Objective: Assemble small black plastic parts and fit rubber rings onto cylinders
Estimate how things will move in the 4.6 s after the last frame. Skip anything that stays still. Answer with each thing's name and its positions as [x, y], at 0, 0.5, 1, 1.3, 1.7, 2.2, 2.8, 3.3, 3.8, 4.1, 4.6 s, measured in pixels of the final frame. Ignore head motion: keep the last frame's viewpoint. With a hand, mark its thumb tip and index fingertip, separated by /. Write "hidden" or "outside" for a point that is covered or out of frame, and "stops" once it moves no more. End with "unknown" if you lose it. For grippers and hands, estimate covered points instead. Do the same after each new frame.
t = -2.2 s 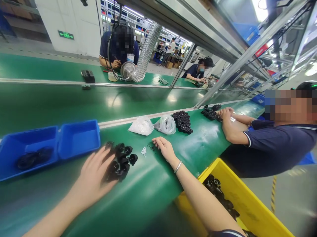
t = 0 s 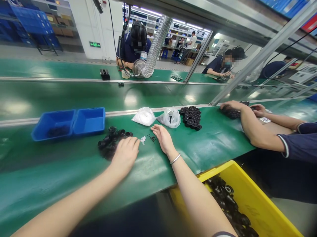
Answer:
black plastic cylinder part: [135, 151] [137, 156] [130, 162] [130, 165] [130, 165] [131, 164] [132, 162] [133, 160] [135, 162] [136, 163] [134, 162]
left hand: [138, 150]/[141, 142] [139, 157]/[141, 151] [130, 165]/[134, 155] [130, 166]/[132, 154] [131, 166]/[133, 159] [131, 161]/[132, 159] [126, 152]/[132, 154] [130, 161]/[132, 152] [128, 165]/[132, 154] [127, 165]/[133, 154] [130, 160]/[134, 154]
right hand: [161, 126]/[154, 126] [146, 143]/[146, 145] [143, 144]/[143, 146] [142, 146]/[141, 148] [141, 148]/[141, 146] [142, 146]/[142, 148] [141, 148]/[142, 151] [140, 148]/[140, 152] [131, 161]/[128, 161] [132, 163]/[128, 162] [150, 145]/[148, 145]

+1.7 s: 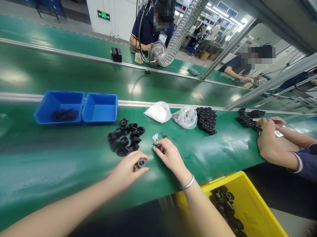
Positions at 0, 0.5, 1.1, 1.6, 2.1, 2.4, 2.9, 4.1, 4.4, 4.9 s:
black plastic cylinder part: [141, 163] [143, 163] [143, 160] [144, 158] [145, 159] [145, 160] [143, 158] [147, 160] stops
left hand: [147, 168]/[149, 161] [150, 165]/[149, 161] [144, 153]/[149, 155] [147, 163]/[149, 153] [143, 166]/[147, 155] [142, 166]/[148, 154] [147, 162]/[150, 154] [145, 164]/[149, 153] [144, 163]/[148, 152] [145, 159]/[149, 155]
right hand: [156, 147]/[156, 146] [157, 145]/[156, 148] [156, 148]/[156, 151] [157, 149]/[156, 153] [146, 163]/[143, 161] [147, 164]/[143, 162] [167, 147]/[165, 146] [148, 162]/[142, 158] [148, 167]/[140, 157] [157, 160]/[152, 148]

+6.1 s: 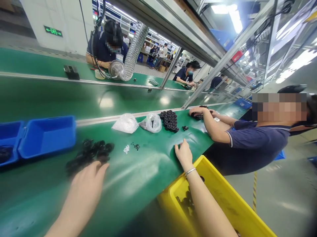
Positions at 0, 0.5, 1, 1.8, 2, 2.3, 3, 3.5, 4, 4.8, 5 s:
black plastic cylinder part: hidden [100, 167] [94, 171] [108, 190] [111, 189] [108, 188] [103, 187] [106, 179] [108, 179] [109, 178] [111, 180]
left hand: [100, 176]/[106, 164] [100, 171]/[101, 162] [104, 171]/[98, 159] [120, 188]/[117, 186] [119, 190]/[118, 183] [117, 192]/[120, 186] [105, 170]/[115, 173] [106, 169]/[114, 175] [106, 171]/[116, 173] [109, 172]/[116, 173] [109, 171]/[118, 173]
right hand: [177, 144]/[183, 138] [133, 154]/[132, 156] [129, 154]/[128, 156] [128, 153]/[128, 155] [128, 153]/[128, 155] [128, 152]/[128, 156] [124, 161]/[123, 165] [113, 179]/[109, 181] [112, 185]/[108, 183] [139, 151]/[139, 152] [138, 151]/[138, 151]

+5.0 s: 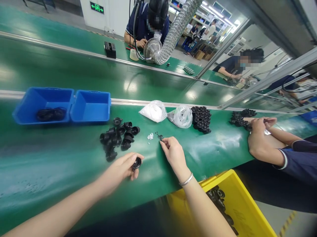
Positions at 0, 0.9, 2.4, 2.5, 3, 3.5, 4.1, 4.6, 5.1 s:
black plastic cylinder part: [137, 163] [136, 162] [131, 164] [130, 164] [130, 163] [130, 163] [138, 171] [179, 160] [248, 133]
black plastic cylinder part: [111, 156] [111, 156] [111, 156] [111, 156] [111, 156] [111, 156] [111, 156] [111, 156] [126, 160]
left hand: [137, 155]/[143, 158] [138, 155]/[144, 157] [142, 170]/[146, 161] [141, 171]/[145, 161] [138, 171]/[144, 158] [138, 170]/[143, 159] [140, 167]/[147, 165] [141, 176]/[145, 160] unknown
right hand: [163, 143]/[163, 143] [164, 144]/[162, 144] [139, 164]/[138, 166] [139, 164]/[137, 165] [143, 174]/[134, 163] [143, 172]/[134, 162] [143, 175]/[138, 161] [173, 163]/[175, 156] [213, 147]/[216, 144]

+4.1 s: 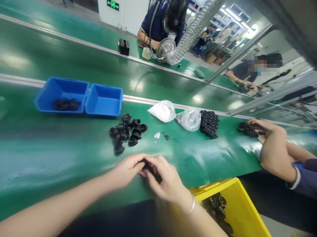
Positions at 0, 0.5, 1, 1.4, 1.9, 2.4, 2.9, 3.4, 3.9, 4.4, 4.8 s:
black plastic cylinder part: [149, 167] [187, 161] [259, 142] hidden hidden hidden hidden hidden hidden hidden hidden
black plastic cylinder part: [119, 150] [119, 150] [132, 156] [144, 161] [145, 156] [146, 155] [139, 157] [143, 155] stops
left hand: [148, 164]/[154, 163] [148, 173]/[152, 157] unknown
right hand: [150, 172]/[146, 157] [179, 164]/[181, 158] [220, 152]/[223, 150] [164, 146]/[163, 147] [158, 141]/[157, 144] [159, 143]/[158, 145] [158, 145]/[157, 147] [158, 144]/[157, 148] [148, 160]/[145, 160] [147, 165]/[142, 161] [171, 145]/[168, 145]

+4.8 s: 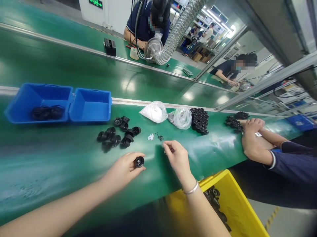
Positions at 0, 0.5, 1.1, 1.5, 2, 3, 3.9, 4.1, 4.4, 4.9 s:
black plastic cylinder part: [139, 161] [140, 162] [137, 162] [137, 161] [136, 160] [143, 162] [220, 143] [237, 135] hidden hidden
left hand: [144, 168]/[147, 159] [144, 168]/[147, 159] [140, 167]/[146, 160] [139, 167]/[145, 158] [137, 166]/[144, 156] [145, 160]/[149, 157] [133, 150]/[134, 141] [130, 153]/[134, 143] [137, 160]/[139, 153] [141, 150]/[145, 157]
right hand: [164, 146]/[162, 147] [165, 140]/[163, 141] [142, 163]/[139, 164] [143, 169]/[137, 162] [143, 171]/[136, 160] [154, 164]/[149, 154] [210, 148]/[216, 145] [211, 150]/[217, 145] [191, 144]/[189, 141] [157, 141]/[155, 142]

